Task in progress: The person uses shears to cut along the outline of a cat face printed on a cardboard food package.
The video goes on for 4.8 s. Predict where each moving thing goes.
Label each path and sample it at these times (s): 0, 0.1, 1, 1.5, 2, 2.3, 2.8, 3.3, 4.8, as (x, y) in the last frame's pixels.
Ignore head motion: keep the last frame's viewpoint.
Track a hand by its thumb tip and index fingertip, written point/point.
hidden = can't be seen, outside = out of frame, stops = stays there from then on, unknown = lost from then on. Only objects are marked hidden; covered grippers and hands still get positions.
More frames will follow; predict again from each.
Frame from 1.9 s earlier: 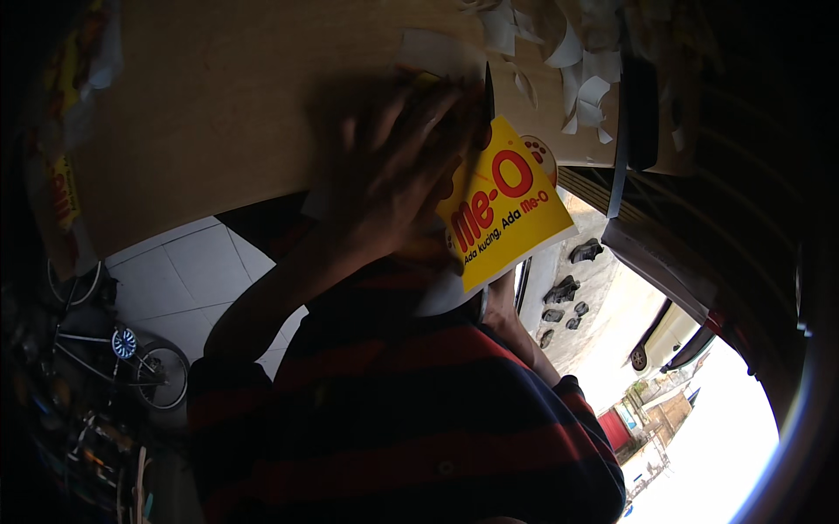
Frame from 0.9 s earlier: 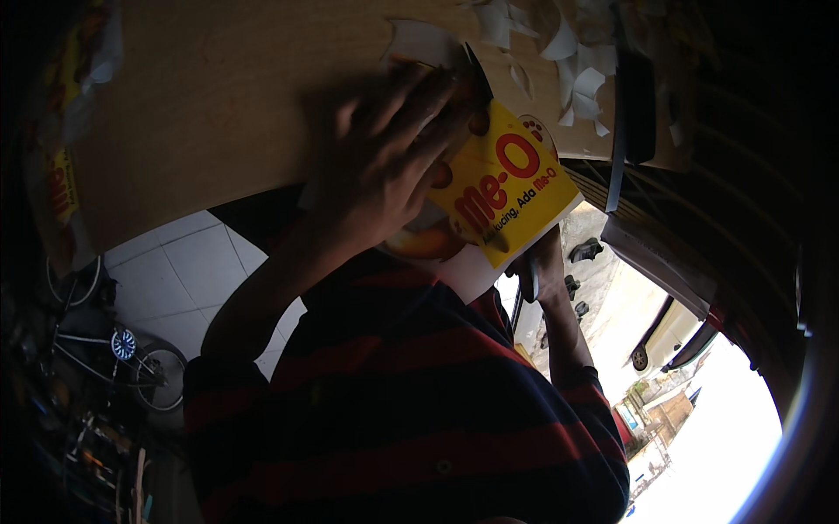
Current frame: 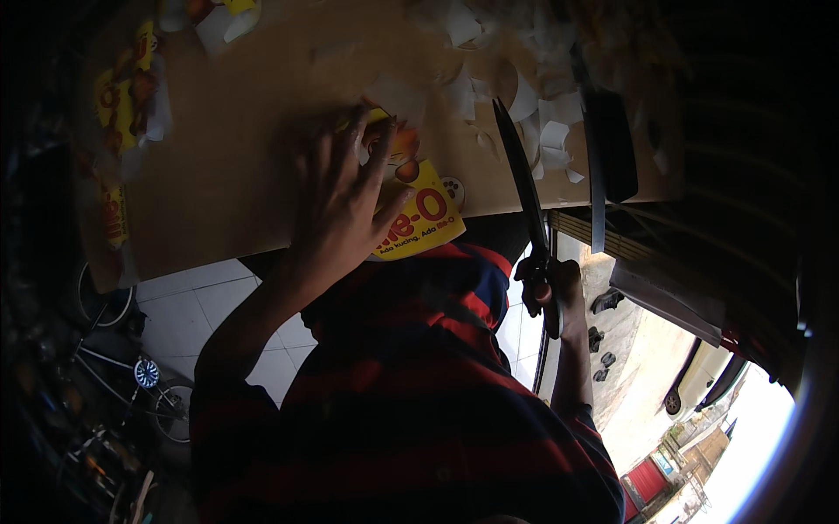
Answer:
yellow Me-O cat cardboard cutout: (404, 190) (401, 182) (346, 186) (354, 161) (354, 156) (353, 162) stops
large black shears: (531, 210) (516, 222) (483, 242) (489, 238) (478, 228) (482, 235) (490, 224) (495, 222) (481, 215)
left hand: (404, 189)/(391, 124) (394, 188)/(407, 132) (394, 168)/(415, 116) (401, 143)/(433, 96) (400, 140)/(430, 96) (398, 144)/(436, 94) (399, 145)/(441, 94) (409, 143)/(436, 87) (411, 145)/(438, 80)
right hand: (539, 292)/(519, 279) (528, 303)/(513, 296) (509, 323)/(515, 313) (530, 309)/(510, 304) (502, 301)/(483, 288) (503, 312)/(486, 299) (497, 300)/(498, 284) (498, 293)/(501, 273) (496, 292)/(487, 279)

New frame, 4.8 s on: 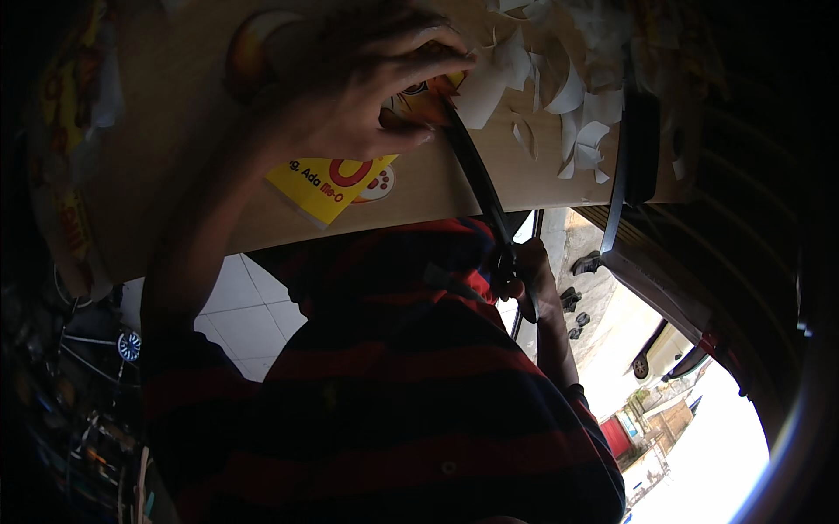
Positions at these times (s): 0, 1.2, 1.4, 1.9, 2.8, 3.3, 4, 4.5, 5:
yellow Me-O cat cardboard cutout: (354, 155) (356, 163) (365, 166) (375, 171) (494, 170) (492, 173) (494, 172) (425, 167) (382, 143)
large black shears: (490, 207) (469, 210) (470, 210) (472, 206) (493, 84) (496, 97) (511, 89) (605, 174) (522, 198)
left hand: (426, 132)/(469, 58) (436, 136)/(472, 37) (434, 127)/(475, 44) (436, 124)/(463, 45) (458, 170)/(472, 134) (448, 176)/(472, 130) (436, 164)/(472, 129) (411, 159)/(445, 136) (390, 156)/(420, 120)
right hand: (503, 297)/(490, 271) (483, 280)/(449, 276) (481, 293)/(449, 273) (475, 279)/(458, 262) (481, 272)/(467, 249) (470, 275)/(473, 245) (502, 242)/(506, 223) (601, 250)/(557, 223) (550, 281)/(497, 266)

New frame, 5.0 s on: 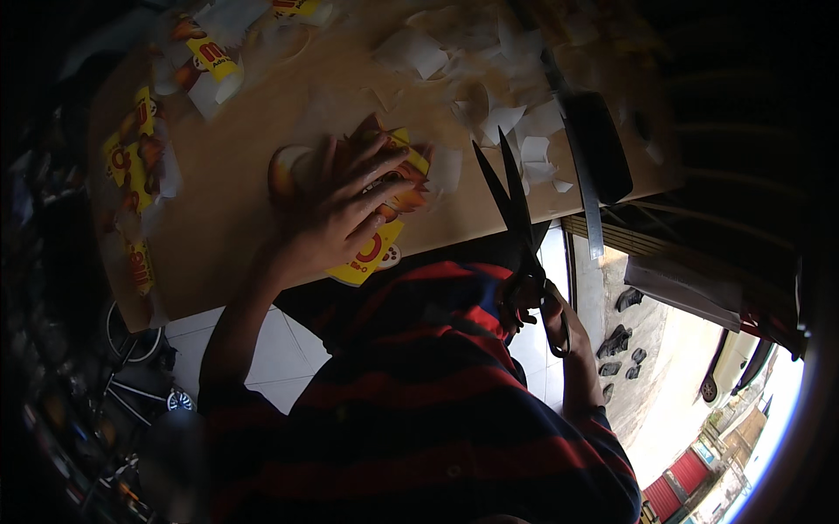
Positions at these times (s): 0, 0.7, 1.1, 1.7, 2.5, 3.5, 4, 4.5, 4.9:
yellow Me-O cat cardboard cutout: (378, 210) (367, 203) (367, 204) (364, 206) (355, 207) (350, 210) stops
large black shears: (522, 236) (501, 275) (486, 290) (488, 279) (470, 255) (476, 248) (474, 251) (468, 254) (462, 255)
left hand: (388, 220)/(406, 182) (405, 199)/(406, 139) (407, 204)/(404, 135) (405, 202)/(401, 135) (400, 204)/(394, 144) (391, 206)/(408, 168) (395, 208)/(400, 152) (396, 210)/(395, 148) (394, 210)/(390, 141)
right hand: (561, 312)/(514, 311) (522, 357)/(509, 332) (502, 368)/(502, 341) (500, 366)/(499, 335) (491, 325)/(484, 304) (506, 314)/(500, 295) (502, 312)/(498, 297) (495, 318)/(486, 305) (482, 318)/(478, 301)

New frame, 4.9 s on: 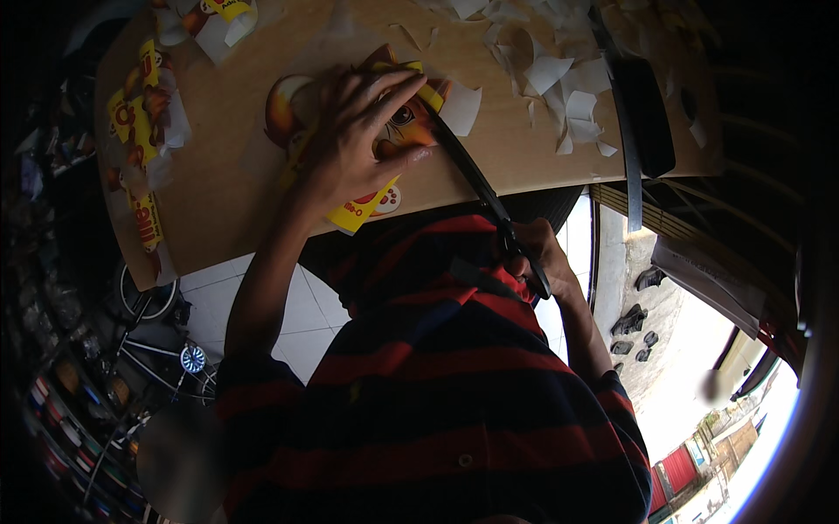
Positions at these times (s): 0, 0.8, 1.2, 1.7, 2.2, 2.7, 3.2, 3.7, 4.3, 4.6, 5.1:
yellow Me-O cat cardboard cutout: (376, 152) (378, 151) (437, 197) (448, 199) (446, 199) (453, 203) (460, 203) (434, 209) (377, 163) (380, 159) (369, 155)
large black shears: (496, 207) (484, 203) (490, 203) (486, 205) (480, 204) (499, 210) (513, 188) (570, 140) (515, 219) (509, 210) (511, 197)
left hand: (425, 153)/(424, 78) (426, 149)/(414, 69) (454, 196)/(437, 131) (481, 233)/(441, 142) (476, 228)/(444, 140) (473, 243)/(443, 161) (467, 239)/(452, 170) (427, 211)/(434, 167) (413, 110)/(426, 79) (417, 115)/(433, 70) (423, 135)/(437, 84)
right hand: (514, 277)/(507, 259) (502, 277)/(495, 260) (515, 277)/(490, 278) (497, 281)/(480, 271) (469, 279)/(467, 253) (494, 280)/(494, 270) (516, 259)/(509, 255) (584, 212)/(553, 203) (528, 306)/(529, 283) (524, 289)/(521, 264) (536, 266)/(529, 253)

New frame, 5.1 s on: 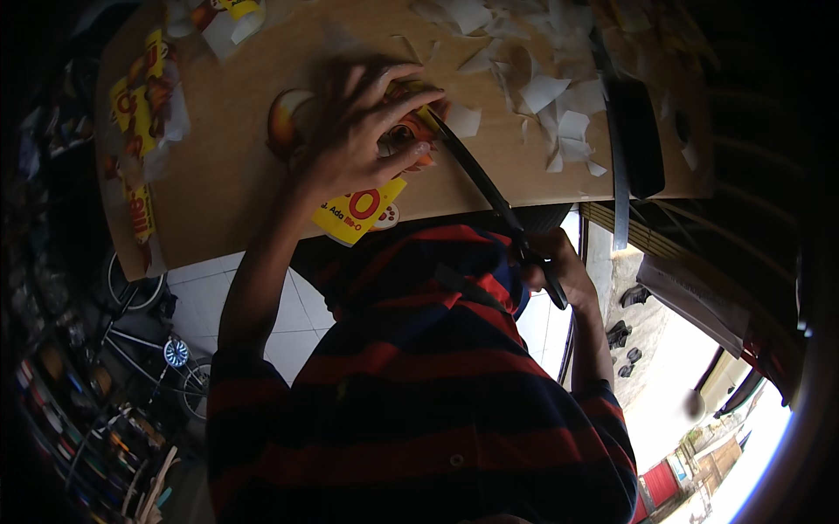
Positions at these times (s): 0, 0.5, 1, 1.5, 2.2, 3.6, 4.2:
yellow Me-O cat cardboard cutout: (367, 162) (363, 163) (360, 166) (359, 166) (362, 165) (424, 195) (427, 195)
large black shears: (505, 212) (510, 217) (515, 210) (519, 207) (519, 205) (487, 217) (491, 216)
left hand: (422, 145)/(440, 95) (420, 154)/(447, 118) (428, 158)/(449, 124) (429, 159)/(449, 124) (427, 159)/(451, 124) (447, 185)/(440, 122) (447, 191)/(448, 136)
right hand: (526, 282)/(519, 268) (536, 286)/(530, 268) (542, 274)/(536, 258) (561, 269)/(542, 255) (555, 257)/(540, 249) (496, 283)/(477, 273) (497, 284)/(482, 275)

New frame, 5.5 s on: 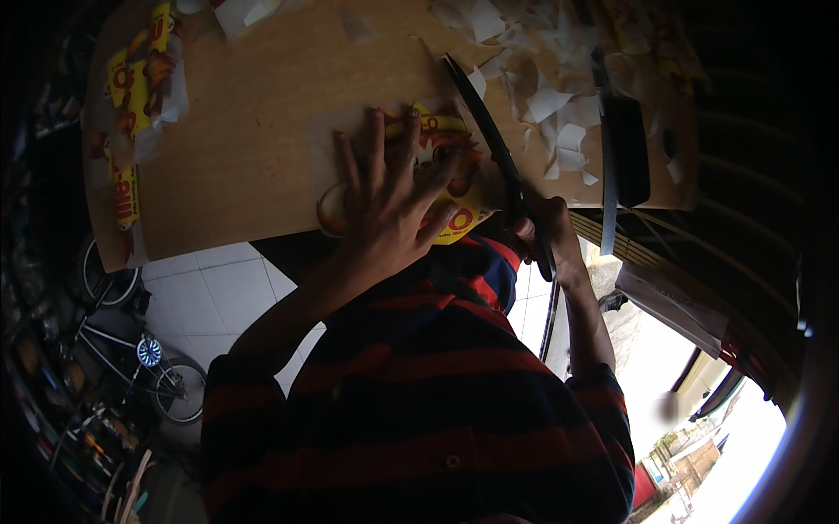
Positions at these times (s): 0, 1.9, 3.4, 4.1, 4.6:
yellow Me-O cat cardboard cutout: (426, 183) (392, 157) (387, 155) (344, 159) (341, 165)
large black shears: (507, 168) (469, 197) (499, 225) (496, 265) (492, 259)
left hand: (450, 209)/(458, 154) (452, 99)/(469, 78) (463, 106)/(484, 86) (424, 206)/(424, 167) (425, 202)/(426, 178)
right hand: (515, 232)/(509, 215) (446, 273)/(441, 256) (474, 293)/(471, 285) (497, 338)/(494, 313) (507, 336)/(500, 312)

